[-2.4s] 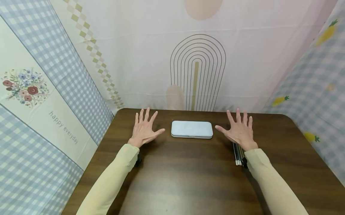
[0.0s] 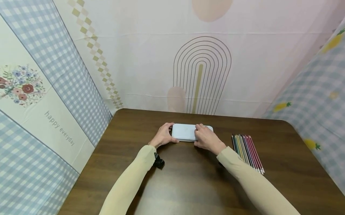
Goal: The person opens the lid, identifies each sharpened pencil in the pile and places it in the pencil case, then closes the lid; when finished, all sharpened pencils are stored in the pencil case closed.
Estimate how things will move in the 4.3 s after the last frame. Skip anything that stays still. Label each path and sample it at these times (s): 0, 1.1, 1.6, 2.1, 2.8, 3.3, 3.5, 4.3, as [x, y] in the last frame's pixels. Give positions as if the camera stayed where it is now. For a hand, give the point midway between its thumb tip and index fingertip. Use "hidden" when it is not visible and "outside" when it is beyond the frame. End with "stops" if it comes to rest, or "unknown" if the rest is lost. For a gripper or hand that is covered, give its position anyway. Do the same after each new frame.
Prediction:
right hand: [198, 139] [202, 137] [211, 129] [214, 114] [215, 113] [217, 113] [220, 115] [250, 142]

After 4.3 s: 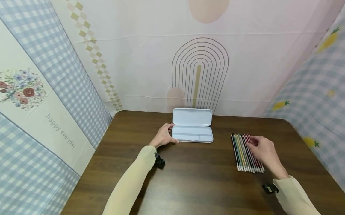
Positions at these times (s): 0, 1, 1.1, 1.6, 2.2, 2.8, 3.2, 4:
light pink sharpened pencil: [250, 140] [250, 140] [250, 140] [255, 151] [254, 151] [255, 149] [254, 141] [225, 131]
right hand: [249, 141] [261, 158] [261, 159] [260, 160] [260, 160] [263, 158] [262, 152] [237, 138]

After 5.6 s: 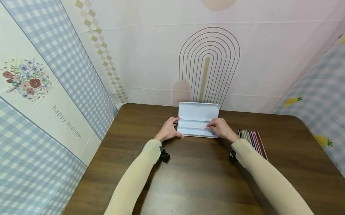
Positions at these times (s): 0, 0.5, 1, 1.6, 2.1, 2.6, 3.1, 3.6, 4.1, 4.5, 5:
right hand: [209, 128] [207, 127] [208, 127] [207, 128] [210, 124] [220, 126] [237, 137] [260, 150] [264, 158] [266, 160] [267, 162]

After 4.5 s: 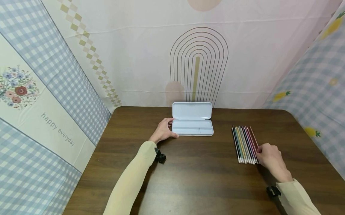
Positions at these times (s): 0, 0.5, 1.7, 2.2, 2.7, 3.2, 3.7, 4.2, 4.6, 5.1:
dark pink sharpened pencil: [252, 143] [252, 142] [249, 135] [235, 131] [219, 126] [201, 124] [194, 125] [190, 125] stops
right hand: [259, 154] [260, 156] [256, 148] [247, 142] [232, 134] [217, 128] [209, 125] [204, 125] stops

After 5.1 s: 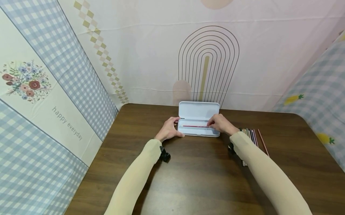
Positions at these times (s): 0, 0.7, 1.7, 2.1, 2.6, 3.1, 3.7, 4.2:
right hand: [209, 127] [210, 126] [219, 122] [231, 127] [251, 141] [259, 153] [262, 158] [263, 161]

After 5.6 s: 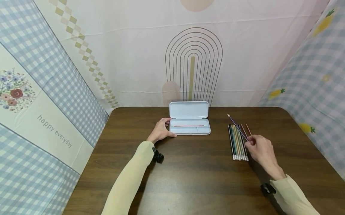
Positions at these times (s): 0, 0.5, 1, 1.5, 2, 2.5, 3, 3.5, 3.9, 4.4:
purple sharpened pencil: [238, 128] [222, 127] [208, 123] [197, 122] [190, 123] [188, 124] stops
right hand: [248, 143] [236, 137] [223, 129] [212, 125] [204, 123] [201, 123] [200, 123] [200, 123] [200, 123] [201, 120]

